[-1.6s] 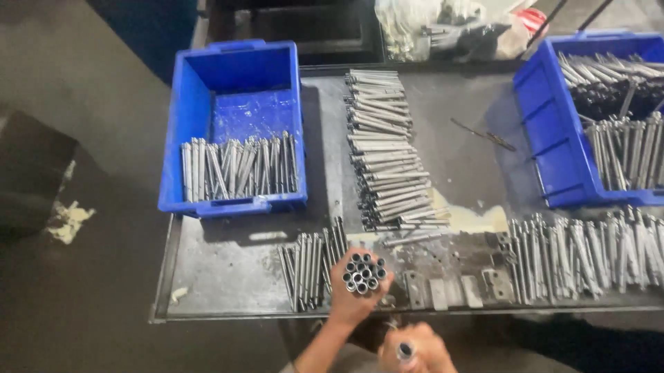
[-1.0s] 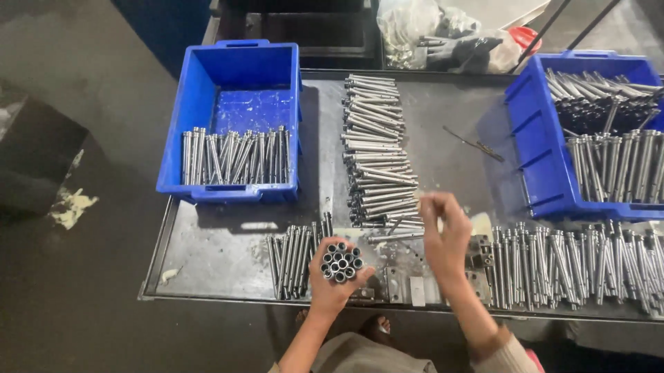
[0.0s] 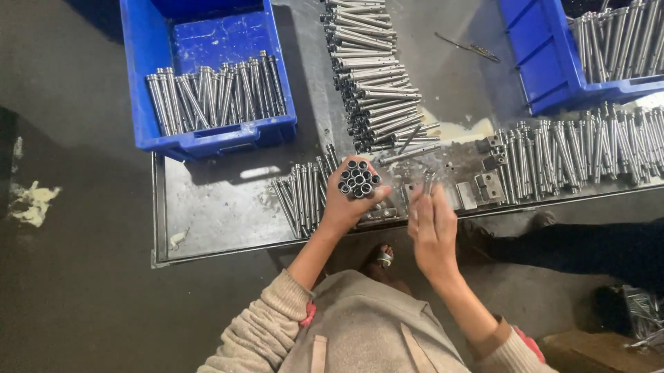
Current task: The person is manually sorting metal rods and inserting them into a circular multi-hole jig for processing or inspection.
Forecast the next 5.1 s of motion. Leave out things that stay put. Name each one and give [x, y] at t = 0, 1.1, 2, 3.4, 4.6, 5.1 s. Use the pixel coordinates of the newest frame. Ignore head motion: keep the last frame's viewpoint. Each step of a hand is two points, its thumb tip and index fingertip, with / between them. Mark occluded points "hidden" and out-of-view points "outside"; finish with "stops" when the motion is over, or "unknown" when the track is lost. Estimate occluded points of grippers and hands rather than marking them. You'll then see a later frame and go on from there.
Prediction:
bundle of metal rods: [358, 180] [373, 189] [360, 182] [365, 179] [366, 179] [368, 186]
metal rod: [427, 190] [456, 207] [450, 197] hidden hidden hidden
metal rod: hidden hidden hidden [385, 251] [474, 237] hidden
left hand: [393, 189]/[374, 174] [401, 184]/[385, 169] [390, 171]/[377, 169] [395, 188]/[383, 180] [399, 177]/[384, 174] [407, 193]/[380, 170]
right hand: [419, 202]/[405, 208] [429, 210]/[432, 210] [426, 205]/[426, 203] [379, 235]/[379, 261] [461, 226]/[458, 225] [411, 193]/[404, 175]

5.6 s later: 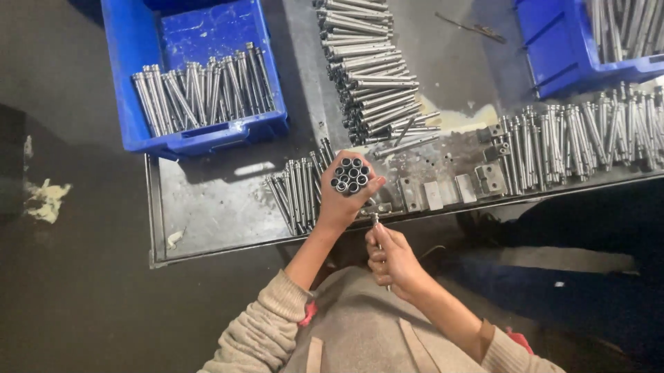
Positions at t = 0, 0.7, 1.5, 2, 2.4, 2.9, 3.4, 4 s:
metal rod: [382, 251] [423, 170] [449, 191] hidden hidden hidden hidden hidden
metal rod: hidden hidden hidden hidden [390, 174] [380, 253] [360, 252] [447, 187]
left hand: [385, 178]/[369, 170] [390, 181]/[377, 172] [380, 172]/[374, 174] [385, 171]/[377, 172] [392, 186]/[379, 179] [384, 182]/[373, 177] [378, 179]/[371, 178] [386, 174]/[376, 172]
right hand: [377, 226]/[368, 244] [419, 174]/[411, 165] [421, 196]/[426, 195] [565, 128]/[600, 102] [392, 179]/[390, 176] [377, 219]/[372, 239] [361, 242]/[377, 264] [421, 196]/[425, 196]

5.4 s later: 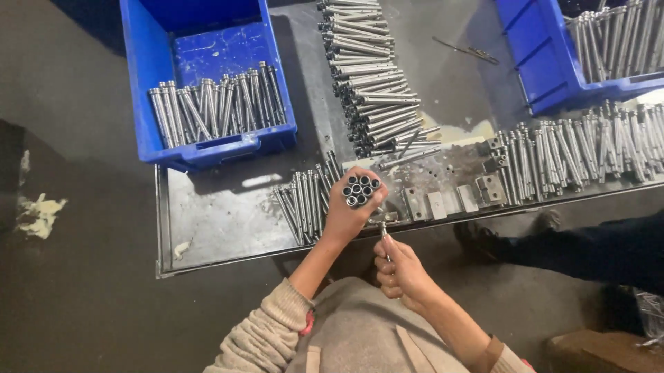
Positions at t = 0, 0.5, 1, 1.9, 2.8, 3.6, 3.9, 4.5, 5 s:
bundle of metal rods: [359, 191] [374, 194] [360, 193] [363, 190] [365, 184] [370, 192] [357, 193] [378, 195] [362, 185]
metal rod: [388, 255] [459, 202] [521, 192] hidden hidden hidden hidden hidden hidden
metal rod: hidden hidden hidden [386, 258] [446, 199] hidden hidden hidden hidden
metal rod: hidden hidden hidden hidden hidden [397, 180] [383, 259] [438, 215] [458, 225]
left hand: [383, 188]/[377, 185] [404, 190]/[394, 181] [389, 182]/[381, 184] [397, 186]/[385, 186] [392, 174]/[389, 180] [402, 183]/[395, 176] [389, 182]/[382, 190] [404, 187]/[396, 188] [390, 176]/[388, 177]
right hand: [384, 232]/[384, 257] [435, 209]/[433, 204] [504, 181]/[499, 183] [383, 229]/[373, 247] [422, 208]/[426, 207] [404, 186]/[397, 195] [380, 231]/[373, 251] [433, 225]/[424, 215] [436, 223]/[438, 222]

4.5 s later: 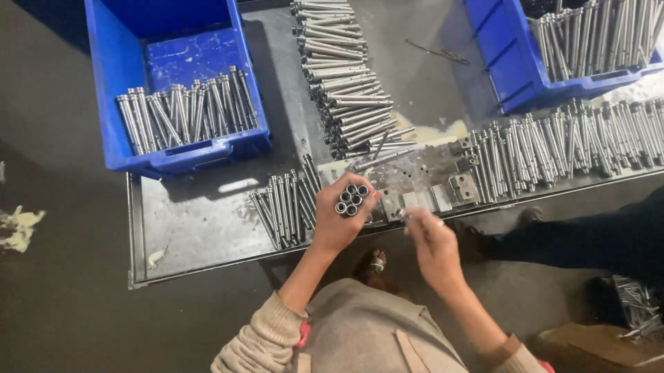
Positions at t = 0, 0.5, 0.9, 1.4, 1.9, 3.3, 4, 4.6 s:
bundle of metal rods: [351, 200] [336, 190] [335, 190] [331, 188] [332, 197] [339, 192] [327, 193] [322, 196]
metal rod: [415, 218] [435, 227] hidden hidden hidden hidden hidden hidden
metal rod: hidden hidden hidden [352, 194] [360, 262] hidden hidden hidden
metal rod: hidden hidden hidden hidden hidden hidden [363, 262] [346, 271]
left hand: [376, 191]/[369, 192] [363, 180]/[362, 181] [358, 178]/[354, 171] [358, 186]/[354, 162] [353, 194]/[347, 201] [361, 185]/[360, 172] [346, 180]/[353, 191] [344, 180]/[349, 188]
right hand: [411, 227]/[401, 218] [413, 226]/[416, 224] [492, 140]/[506, 117] [361, 193]/[347, 180] [356, 235]/[351, 260] [512, 139]/[545, 116] [356, 239]/[355, 263] [350, 256]/[365, 276]

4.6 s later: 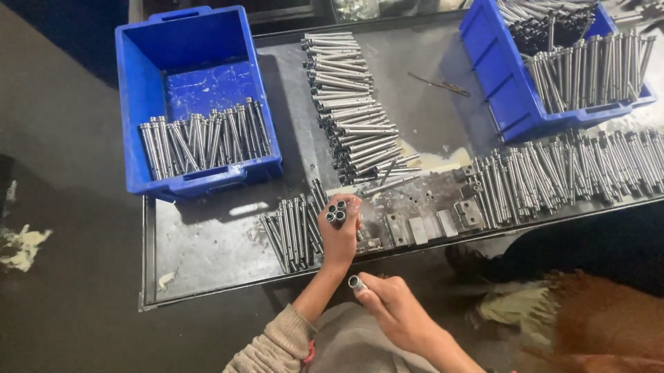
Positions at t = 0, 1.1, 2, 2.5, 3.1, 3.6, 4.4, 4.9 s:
bundle of metal rods: [336, 213] [350, 212] [350, 214] [346, 215] [343, 213] [346, 212] [351, 208] [351, 209]
metal rod: hidden hidden hidden [365, 209] [367, 275] [367, 273] [388, 275] [387, 276]
left hand: [357, 198]/[362, 206] [359, 201]/[373, 196] [360, 205]/[374, 202] [357, 204]/[373, 196] [338, 208]/[368, 198] [345, 209]/[369, 199] [351, 206]/[369, 192] [349, 205]/[367, 192]
right hand: [364, 273]/[378, 293] [360, 106]/[341, 123] [395, 176]/[384, 194] [370, 218]/[369, 219] [366, 252]/[363, 274] [364, 259]/[363, 285] [384, 251]/[374, 266] [382, 250]/[373, 266]

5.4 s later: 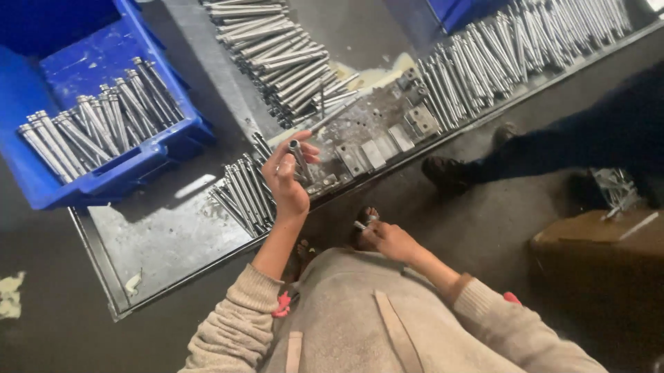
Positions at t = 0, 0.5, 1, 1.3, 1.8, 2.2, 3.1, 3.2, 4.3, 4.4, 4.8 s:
metal rod: [365, 228] [380, 182] hidden hidden hidden hidden hidden hidden hidden hidden hidden
metal rod: hidden hidden [349, 144] [340, 220] [338, 220] [327, 55] hidden hidden hidden hidden hidden
metal rod: hidden hidden [293, 173] [285, 168] [282, 165] [286, 162] [347, 175] [335, 214] [336, 226] [348, 208] [390, 156]
left hand: [290, 155]/[309, 134] [290, 160]/[306, 134] [280, 157]/[309, 138] [270, 158]/[307, 138] [274, 157]/[304, 132] [285, 157]/[307, 140] [275, 161]/[304, 155] [273, 163]/[303, 173] [287, 162]/[308, 186] stops
right hand: [364, 231]/[369, 236] [369, 197]/[372, 196] [334, 155]/[331, 172] [329, 201]/[325, 220] [326, 194]/[329, 217] [324, 59]/[325, 74] [341, 176]/[340, 197] [332, 204]/[335, 227] [337, 212]/[344, 231] [356, 205]/[351, 209] [370, 171]/[370, 167]

